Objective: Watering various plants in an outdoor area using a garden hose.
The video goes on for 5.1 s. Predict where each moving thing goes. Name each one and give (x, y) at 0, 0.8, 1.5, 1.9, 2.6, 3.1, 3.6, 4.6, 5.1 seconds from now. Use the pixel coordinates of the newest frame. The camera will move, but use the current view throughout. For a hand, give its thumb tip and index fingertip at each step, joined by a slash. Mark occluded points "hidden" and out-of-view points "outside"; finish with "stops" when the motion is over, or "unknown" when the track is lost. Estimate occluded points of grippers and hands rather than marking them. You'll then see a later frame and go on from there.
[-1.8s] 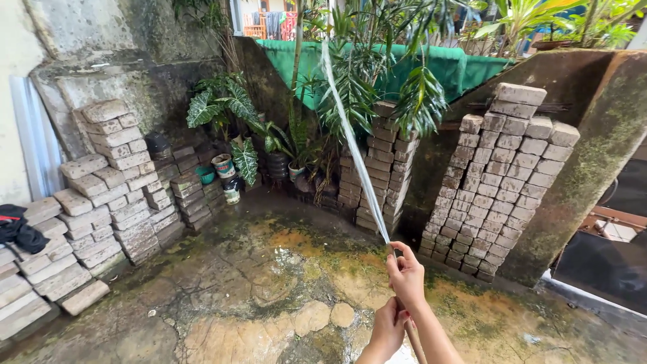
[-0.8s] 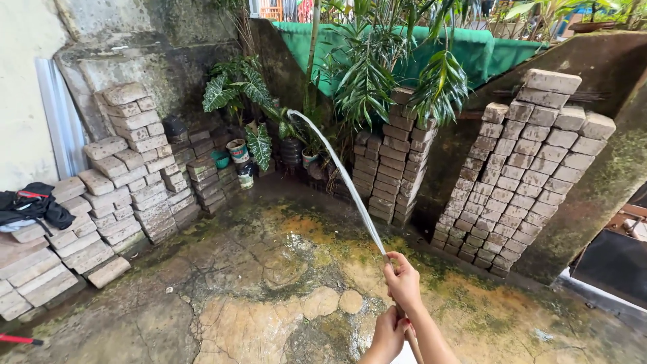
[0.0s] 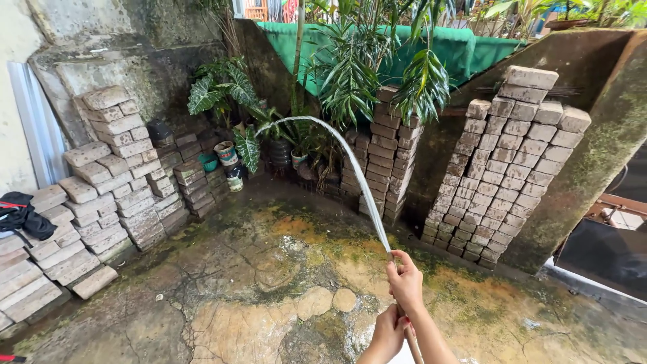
tan garden hose: (411, 339) (410, 332) (399, 327) (395, 328) (391, 327) (390, 328) (394, 334) (373, 317) (378, 321)
left hand: (404, 318)/(406, 321) (405, 313)/(402, 317) (391, 310)/(393, 307) (386, 312)/(386, 309) (382, 311)/(382, 308) (383, 308)/(382, 307) (385, 316)/(384, 316) (381, 315)/(375, 316) (362, 299)/(363, 291)
right hand: (390, 264)/(386, 256) (388, 261)/(384, 252) (375, 259)/(372, 248) (367, 262)/(363, 251) (365, 260)/(362, 250) (371, 258)/(369, 246) (366, 263)/(362, 255) (358, 274)/(353, 268) (358, 268)/(355, 258)

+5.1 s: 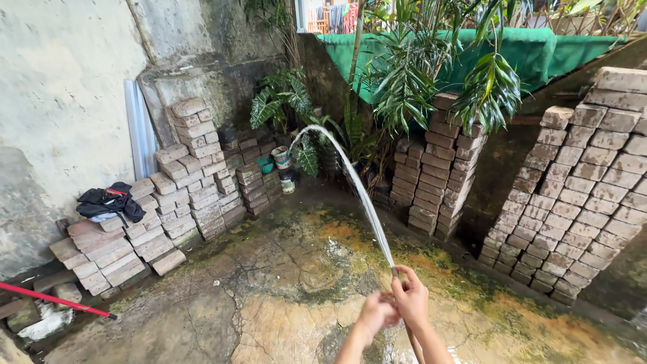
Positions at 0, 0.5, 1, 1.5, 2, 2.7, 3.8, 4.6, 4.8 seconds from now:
tan garden hose: (411, 337) (412, 296) (428, 300) (454, 336) (454, 332) (457, 329) (459, 328) (470, 355) (469, 349)
left hand: (396, 312)/(397, 303) (430, 305)/(432, 303) (418, 266)/(427, 271) (419, 271)/(435, 276) (414, 258)/(433, 269) (419, 256)/(437, 268) (421, 255)/(437, 267) (426, 270)/(445, 284) (426, 268)/(445, 280)
right hand: (394, 279)/(391, 269) (395, 237)/(392, 229) (408, 230)/(407, 221) (423, 242)/(420, 227) (419, 236)/(416, 221) (426, 236)/(424, 219) (429, 235)/(428, 218) (423, 249)/(421, 233) (425, 249)/(423, 232)

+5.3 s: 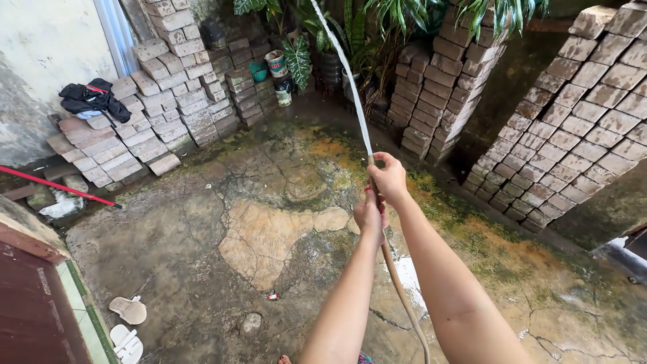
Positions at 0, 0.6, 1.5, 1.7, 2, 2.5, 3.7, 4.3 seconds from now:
tan garden hose: (387, 254) (399, 253) (414, 264) (425, 270) (437, 273) (436, 272) (399, 272) (408, 256)
left hand: (368, 187)/(384, 199) (381, 188)/(396, 202) (398, 200)/(416, 212) (412, 201)/(428, 215) (429, 202)/(444, 218) (425, 205)/(440, 220) (385, 198)/(399, 209) (441, 255)/(389, 222)
right hand: (366, 168)/(368, 157) (383, 167)/(383, 155) (402, 179)/(402, 166) (417, 181)/(417, 168) (436, 185)/(437, 172) (429, 186)/(430, 174) (386, 177)/(388, 164) (391, 179)/(388, 169)

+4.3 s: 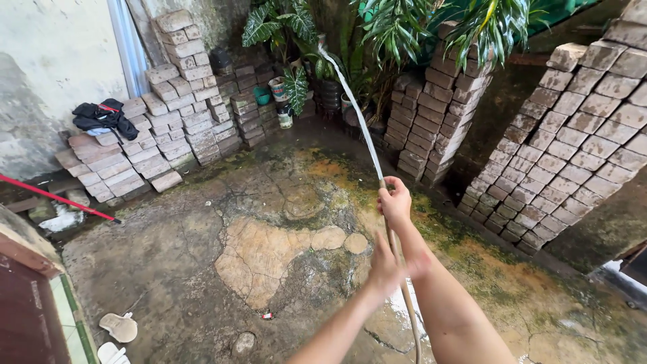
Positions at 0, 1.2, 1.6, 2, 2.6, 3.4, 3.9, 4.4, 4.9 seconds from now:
tan garden hose: (398, 265) (390, 256) (397, 260) (388, 258) (379, 265) (382, 266) (387, 271) stops
left hand: (425, 256)/(380, 230) (378, 202)/(376, 200) (416, 240)/(418, 238) (387, 192)/(400, 210) (371, 212)/(380, 230) stops
right hand: (383, 190)/(380, 181) (381, 178)/(384, 166) (388, 188)/(392, 175) (382, 175)/(384, 165) (374, 177)/(376, 168) (373, 179)/(374, 168) (370, 179)/(371, 167) (366, 182)/(366, 168) (371, 183)/(371, 173)

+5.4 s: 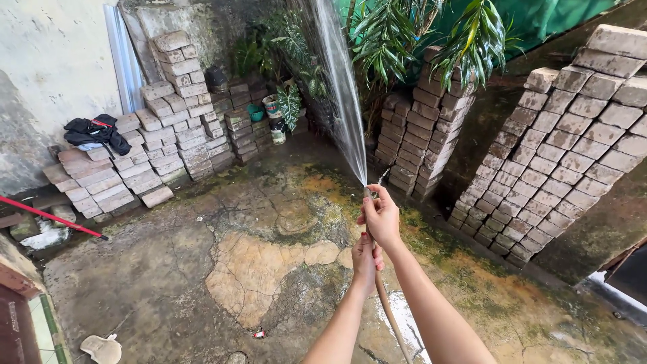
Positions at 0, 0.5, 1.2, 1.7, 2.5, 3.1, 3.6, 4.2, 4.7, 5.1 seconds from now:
left hand: (365, 230)/(374, 246) (364, 230)/(374, 244) (352, 230)/(368, 237) (354, 228)/(369, 240) (359, 230)/(369, 242) (359, 234)/(374, 245) (363, 236)/(378, 248) stops
right hand: (367, 198)/(366, 189) (365, 198)/(364, 189) (362, 207)/(363, 196) (357, 204)/(354, 192) (360, 204)/(356, 189) (358, 190)/(351, 208) (361, 193)/(358, 210) (370, 196)/(366, 211) stops

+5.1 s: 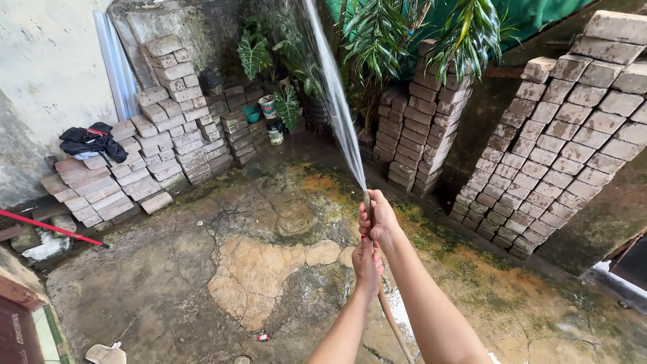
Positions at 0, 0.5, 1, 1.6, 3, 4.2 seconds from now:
tan garden hose: (383, 300) (381, 300) (381, 301) (378, 306) (385, 308) (412, 222)
left hand: (363, 235)/(378, 247) (365, 233)/(378, 245) (364, 234)/(378, 247) (363, 241)/(374, 254) (376, 235)/(385, 251) (401, 238)/(407, 260)
right hand: (365, 189)/(359, 208) (369, 186)/(362, 205) (370, 188)/(363, 207) (366, 196)/(363, 213) (391, 190)/(380, 209) (441, 194)/(407, 204)

